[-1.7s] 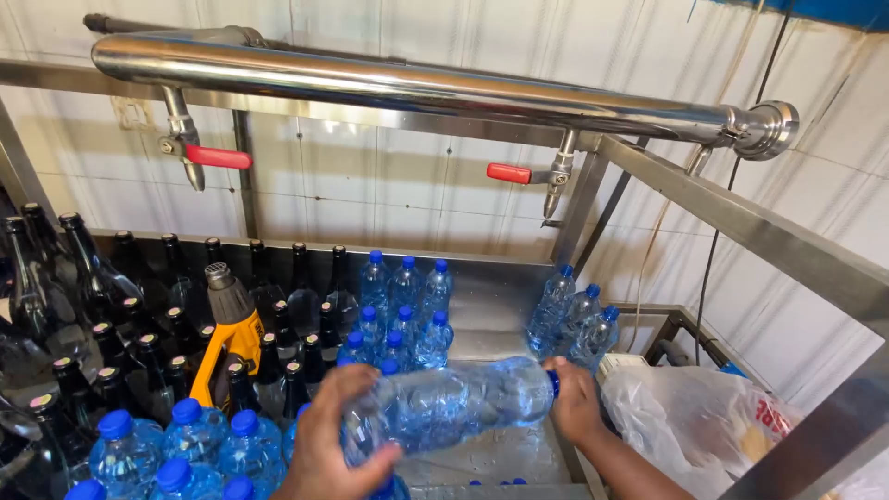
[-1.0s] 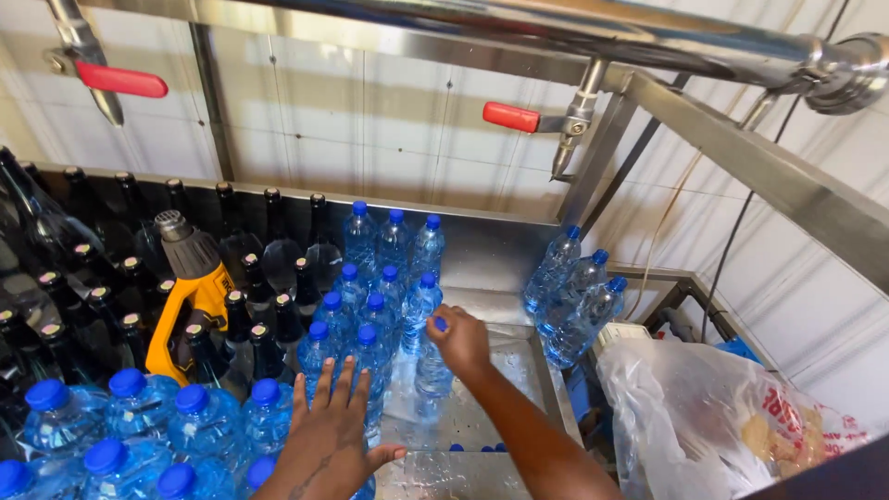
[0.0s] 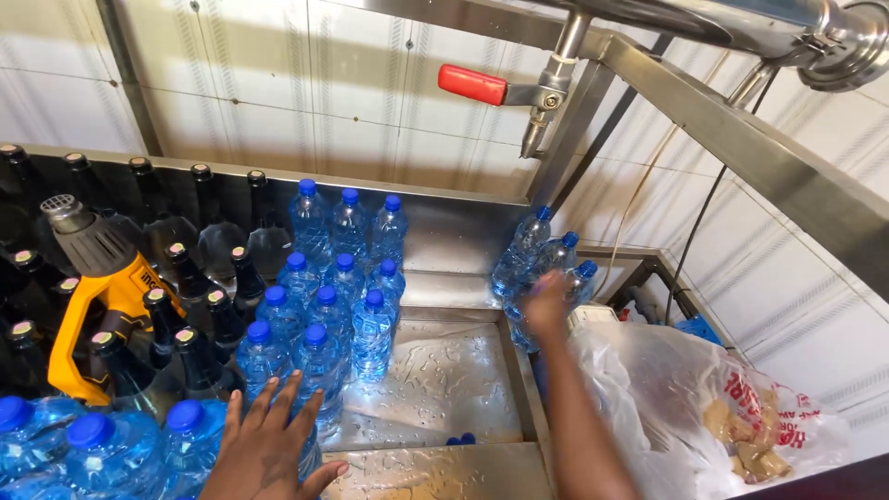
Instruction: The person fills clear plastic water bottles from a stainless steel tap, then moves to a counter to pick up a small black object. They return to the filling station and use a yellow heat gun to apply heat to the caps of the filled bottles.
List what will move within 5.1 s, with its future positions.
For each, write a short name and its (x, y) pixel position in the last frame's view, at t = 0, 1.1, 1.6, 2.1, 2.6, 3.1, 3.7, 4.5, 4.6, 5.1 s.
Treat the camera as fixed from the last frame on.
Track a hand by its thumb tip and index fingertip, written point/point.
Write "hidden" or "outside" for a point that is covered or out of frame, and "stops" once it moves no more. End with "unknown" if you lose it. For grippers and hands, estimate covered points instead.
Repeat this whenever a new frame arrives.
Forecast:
clear water bottle with blue cap: (558, 301) (399, 408) (368, 455) (432, 373) (364, 380) stops
clear water bottle with blue cap: (547, 267) (547, 267) (547, 267) (547, 267) (547, 267) (547, 267) (538, 284) (386, 325) (335, 339) (276, 397)
small blue bottle cap: (467, 439) (467, 439) (467, 439) (467, 439) (463, 440) (459, 441) (462, 399) stops
left hand: (348, 464)/(319, 393) (283, 420)/(280, 332) (250, 413)/(256, 406) (348, 483)/(342, 394) (349, 480)/(313, 388) (340, 484)/(322, 395) (330, 484)/(313, 406) (240, 306)/(269, 300) (212, 321)/(220, 299) (149, 392)/(167, 366)
right hand: (533, 287)/(539, 280) (566, 355)/(537, 342) (529, 446)/(506, 427) (537, 324)/(519, 329) (350, 351)/(368, 332) (459, 433)/(466, 425) (573, 226)/(580, 228) (528, 245)/(512, 241) (485, 258)/(452, 270) (452, 311)/(435, 316)

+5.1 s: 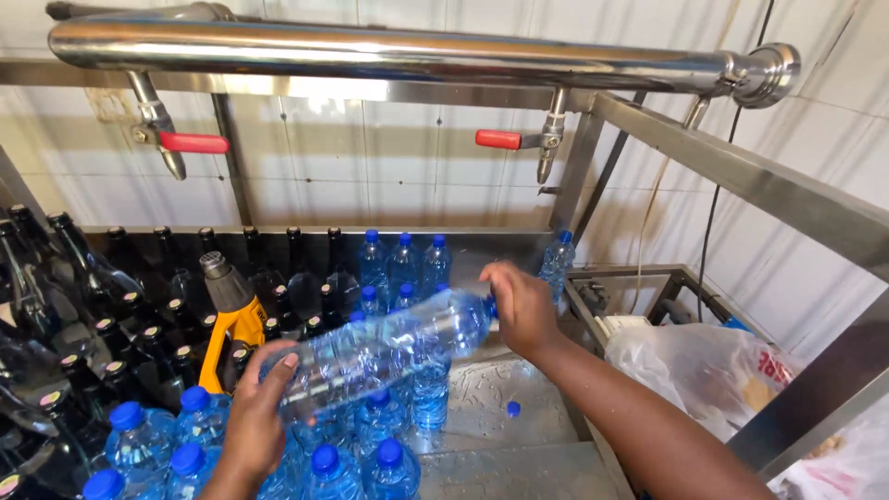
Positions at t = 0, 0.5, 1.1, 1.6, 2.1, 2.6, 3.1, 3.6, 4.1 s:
clear water bottle with blue cap: (382, 353) (465, 353) (457, 410) (436, 404) (436, 404) (436, 404) (436, 404) hidden hidden
clear water bottle with blue cap: (554, 268) (554, 268) (554, 268) (554, 268) (554, 268) (552, 277) (499, 270) (404, 436) (475, 450)
left hand: (297, 359)/(302, 346) (416, 408)/(401, 346) (432, 439)/(419, 359) (434, 443)/(432, 377) (456, 424)/(437, 377) (466, 385)/(429, 388) (370, 285)/(359, 284) (306, 409)/(307, 397) (393, 447)/(367, 406)
right hand: (497, 285)/(485, 296) (569, 289)/(558, 307) (454, 383)/(468, 386) (484, 370)/(485, 362) (570, 263)/(575, 258) (548, 239)/(555, 236) (575, 229)/(562, 223) (549, 318)/(546, 327) (612, 367)/(590, 365)

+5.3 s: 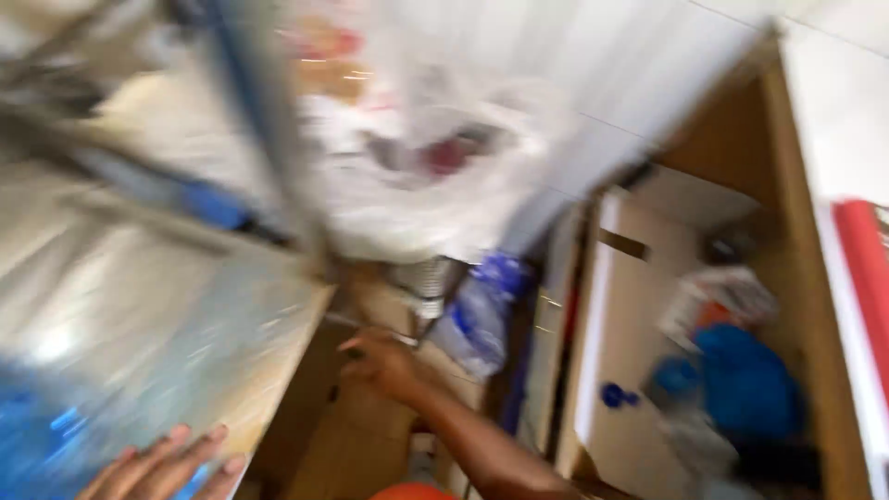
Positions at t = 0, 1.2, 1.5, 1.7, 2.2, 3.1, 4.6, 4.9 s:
wooden drawer with gold handle: (545, 317) (545, 317) (545, 317) (545, 317) (530, 290) (567, 320) (604, 346) (604, 346)
thin bundle of clear printed cap seals: hidden hidden hidden hidden hidden (624, 301) (729, 350) (869, 378)
thick stack of printed cap seals: hidden hidden hidden hidden hidden (617, 291) (721, 325) (783, 320)
left hand: (216, 476)/(243, 443) (507, 359)/(509, 350) (503, 361)/(502, 355) (512, 355)/(509, 340) (533, 317)/(515, 305) (579, 329)/(572, 344) (707, 342)/(720, 326) (779, 325)/(786, 334)
right hand: (354, 367)/(345, 347) (517, 376)/(512, 362) (520, 380)/(519, 382) (519, 378)/(520, 373) (520, 382)/(522, 386) (624, 310)/(622, 304) (728, 389)/(759, 353) outside

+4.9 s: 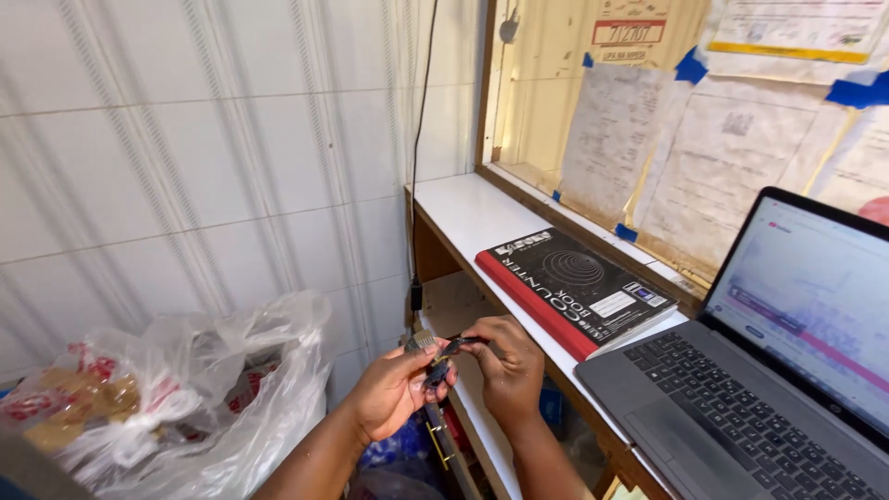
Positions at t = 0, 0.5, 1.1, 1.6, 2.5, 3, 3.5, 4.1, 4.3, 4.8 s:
thin bundle of clear printed cap seals: (456, 346) (518, 300) (446, 303) (200, 428) hidden hidden hidden hidden hidden hidden
thick stack of printed cap seals: (424, 346) (543, 266) (565, 285) hidden hidden hidden hidden hidden hidden hidden
left hand: (433, 348)/(449, 347) (550, 278)/(544, 279) (491, 282)/(503, 236) (196, 412)/(224, 391) unknown
right hand: (468, 335)/(464, 338) (529, 316)/(536, 313) (464, 312)/(468, 310) (237, 443)/(227, 414) unknown

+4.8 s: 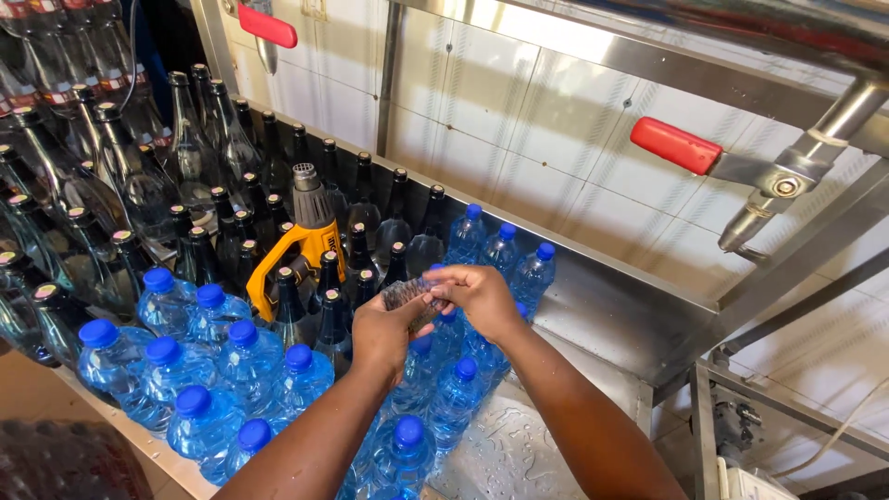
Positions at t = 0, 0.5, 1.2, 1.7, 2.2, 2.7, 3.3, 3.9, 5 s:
thin bundle of clear printed cap seals: (410, 296) (401, 299) (404, 302) (402, 301) (399, 299) (408, 300) (408, 309) (390, 294) (368, 295)
clear plastic cap seal: hidden (445, 286) (522, 226) (519, 223) (510, 228) (499, 234) stops
left hand: (427, 295)/(424, 293) (423, 297)/(410, 293) (422, 297)/(416, 296) (418, 295)/(415, 295) (413, 290)/(413, 291) (429, 297)/(425, 297) (426, 302)/(418, 303) (397, 292)/(401, 286) (387, 290)/(376, 293)
right hand: (431, 290)/(429, 278) (470, 285)/(451, 271) (517, 226)/(512, 221) (517, 231)/(514, 214) (500, 244)/(490, 214) (433, 299)/(434, 293) (555, 253)/(552, 247) (527, 256)/(525, 238) (414, 291)/(409, 285)

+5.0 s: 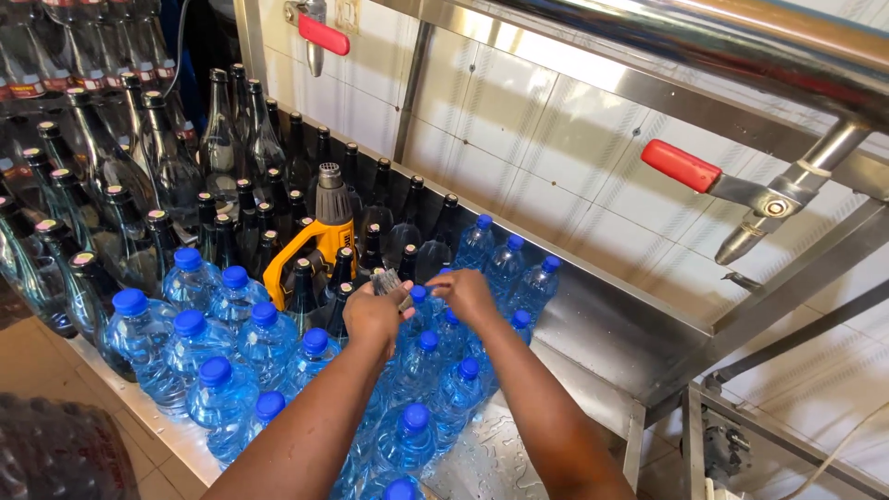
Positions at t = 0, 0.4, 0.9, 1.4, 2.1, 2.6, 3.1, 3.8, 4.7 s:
thin bundle of clear printed cap seals: (390, 287) (391, 286) (395, 282) (393, 290) (390, 273) (403, 282) (397, 284) (396, 277) (422, 302)
clear plastic cap seal: hidden hidden hidden hidden hidden hidden (446, 272) hidden (484, 301)
left hand: (409, 284)/(397, 287) (397, 279)/(395, 280) (411, 276)/(407, 277) (403, 292)/(395, 291) (405, 271)/(399, 274) (419, 280)/(412, 280) (413, 289)/(407, 285) (407, 275)/(406, 273) (437, 315)/(427, 304)
right hand: (429, 291)/(425, 285) (408, 297)/(399, 283) (413, 275)/(413, 268) (434, 293)/(421, 289) (395, 337)/(383, 323) (422, 278)/(422, 273) (452, 269)/(442, 262) (432, 278)/(434, 259) (465, 326)/(453, 320)

